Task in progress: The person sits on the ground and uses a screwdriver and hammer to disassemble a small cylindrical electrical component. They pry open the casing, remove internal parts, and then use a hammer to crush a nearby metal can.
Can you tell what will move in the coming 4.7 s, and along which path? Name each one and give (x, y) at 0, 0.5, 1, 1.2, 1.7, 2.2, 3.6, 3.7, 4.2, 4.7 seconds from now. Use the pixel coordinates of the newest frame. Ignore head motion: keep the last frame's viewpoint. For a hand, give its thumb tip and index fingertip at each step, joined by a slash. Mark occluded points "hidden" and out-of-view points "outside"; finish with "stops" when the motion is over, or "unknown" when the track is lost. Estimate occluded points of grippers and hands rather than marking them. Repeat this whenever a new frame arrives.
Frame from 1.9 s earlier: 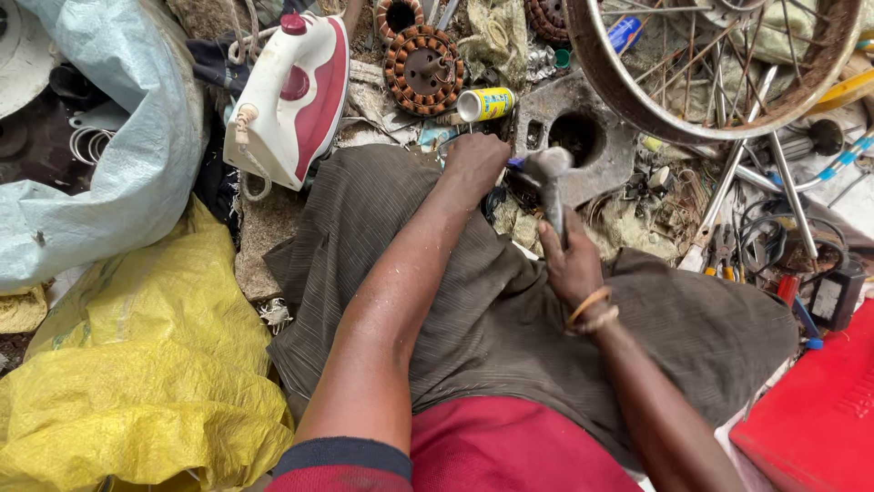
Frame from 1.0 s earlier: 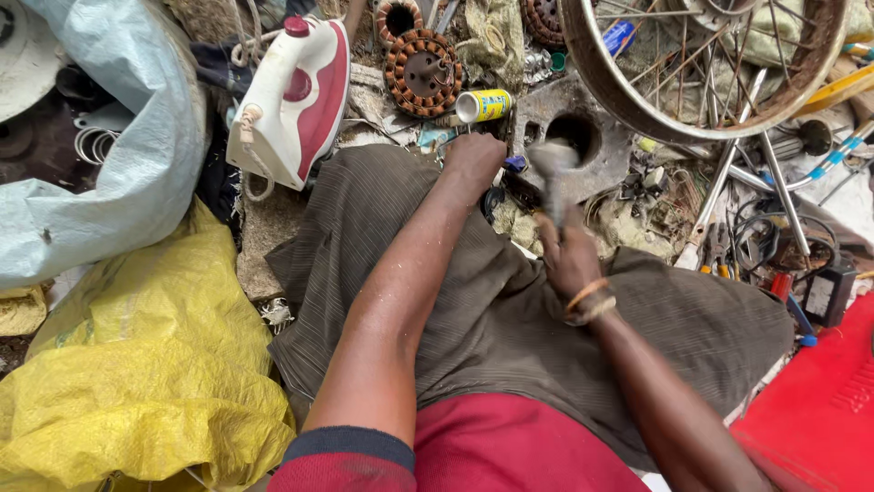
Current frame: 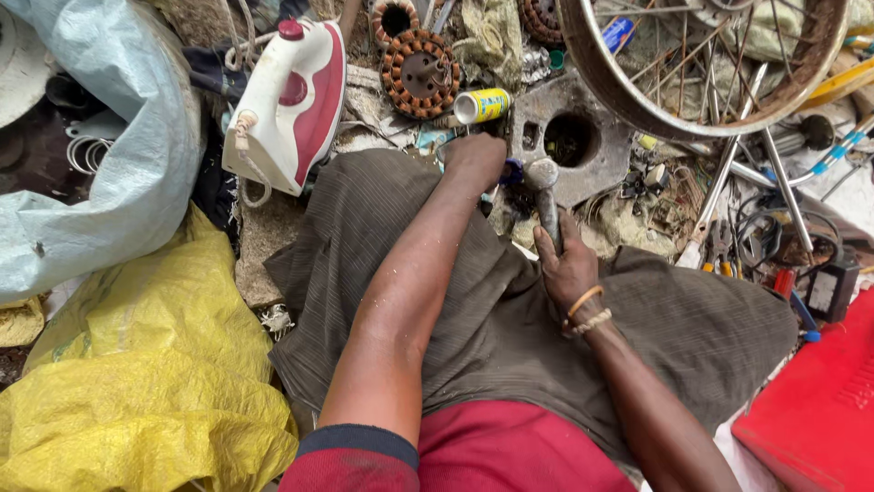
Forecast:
metal hammer: (546, 205) (557, 187) (559, 192) (595, 200) (585, 239) (589, 250) stops
crushed dark blue can: (511, 169) (505, 166) (503, 169) (504, 168) (517, 150) (546, 118) outside hidden hidden hidden
left hand: (485, 173)/(486, 167) (484, 189)/(483, 176) (485, 191)/(480, 175) (486, 196)/(476, 177) (507, 179)/(500, 160) (515, 132)/(523, 125) (405, 229)/(416, 211) (401, 225)/(411, 206) outside/(90, 326) (526, 364)/(369, 297)
right hand: (543, 222)/(560, 200) (550, 219)/(570, 196) (551, 220)/(570, 199) (577, 235)/(589, 210) (580, 252)/(578, 243) (593, 248)/(601, 236) outside outside (628, 250)/(623, 240) (664, 304)/(657, 288)

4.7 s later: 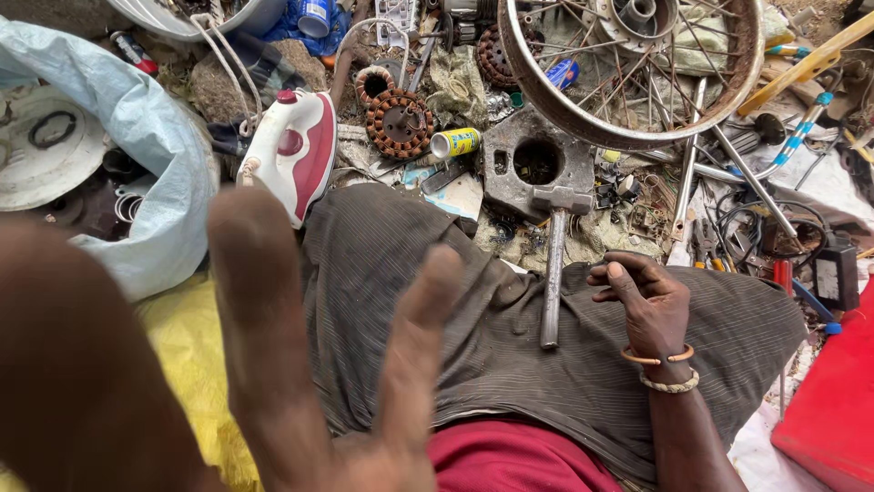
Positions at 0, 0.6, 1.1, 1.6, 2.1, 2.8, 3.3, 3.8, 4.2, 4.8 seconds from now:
metal hammer: (557, 246) (557, 246) (557, 246) (557, 246) (557, 246) (728, 187) (602, 158) (528, 206) (677, 155) (610, 167)
small bright blue spray can: (561, 74) (561, 74) (561, 74) (545, 61) (500, 144) (479, 182) (474, 181) (474, 175) (480, 182) (486, 183)
left hand: (367, 229)/(255, 189) (500, 131)/(492, 119) (524, 102)/(510, 91) (516, 104)/(504, 107) (464, 184)/(450, 153) (454, 194)/(456, 185) (460, 196)/(456, 185) (458, 196)/(454, 183) (462, 199)/(455, 189) (474, 196)/(473, 186)
right hand: (616, 265)/(611, 254) (588, 253)/(583, 246) (578, 250)/(574, 245) (579, 251)/(575, 246) (560, 254)/(569, 241) (677, 181)/(670, 181) (576, 216)/(582, 221) (517, 253)/(524, 259) (586, 195)/(592, 196) (568, 228)/(573, 239)

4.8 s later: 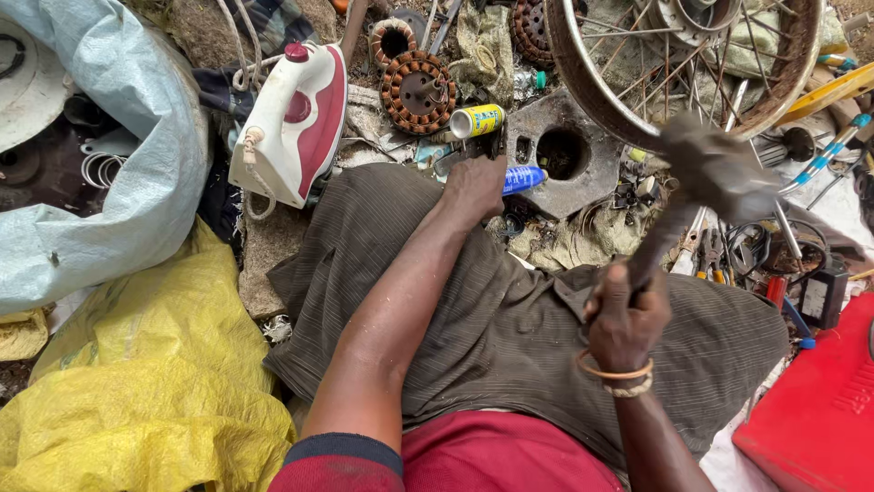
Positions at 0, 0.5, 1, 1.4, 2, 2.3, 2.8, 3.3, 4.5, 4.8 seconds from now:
metal hammer: (683, 208) (597, 214) (598, 214) (568, 214) (582, 215) (587, 221) (579, 249) (569, 265) (578, 214) (616, 226)
small bright blue spray can: (518, 179) (520, 183) (517, 179) (516, 176) (518, 184) (517, 186) (537, 197) (551, 197) (512, 178) (517, 184)
left hand: (492, 184)/(493, 173) (489, 184)/(490, 180) (488, 182)/(491, 176) (489, 181)/(490, 174) (486, 191)/(488, 181) (486, 181)/(490, 176) (511, 202)/(529, 187) (523, 209)/(535, 196) (486, 185)/(486, 178) (485, 186)/(485, 181)
right hand: (616, 263)/(614, 271) (566, 260)/(573, 269) (568, 259)/(569, 272) (547, 258)/(552, 271) (556, 261)/(561, 274) (557, 260)/(561, 274) (570, 244)/(594, 228) (595, 199)/(581, 195) (559, 253)/(588, 226) (582, 267)/(614, 242)

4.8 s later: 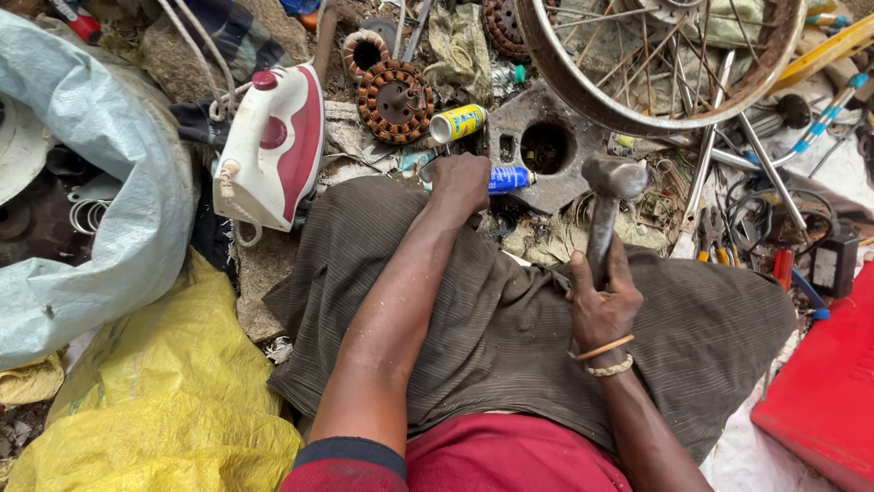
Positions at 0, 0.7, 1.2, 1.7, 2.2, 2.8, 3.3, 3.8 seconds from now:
metal hammer: (605, 216) (583, 234) (580, 261) (580, 261) (580, 261) (580, 261) (582, 251) (665, 227)
small bright blue spray can: (505, 179) (498, 177) (525, 184) (636, 249) (611, 238) (622, 217) (547, 160) (552, 174)
left hand: (473, 183)/(473, 179) (475, 170)/(478, 172) (515, 226)/(520, 181) (532, 141)/(538, 139) (251, 150)/(248, 140) (580, 251)/(599, 196) (520, 186)/(527, 145) (525, 199)/(525, 166)
right hand: (575, 260)/(606, 231) (570, 249)/(567, 236) (519, 214)/(533, 193) (631, 254)/(643, 242) (603, 247)/(617, 228) (613, 227)/(621, 209) (568, 258)/(566, 255) (620, 234)/(629, 221)

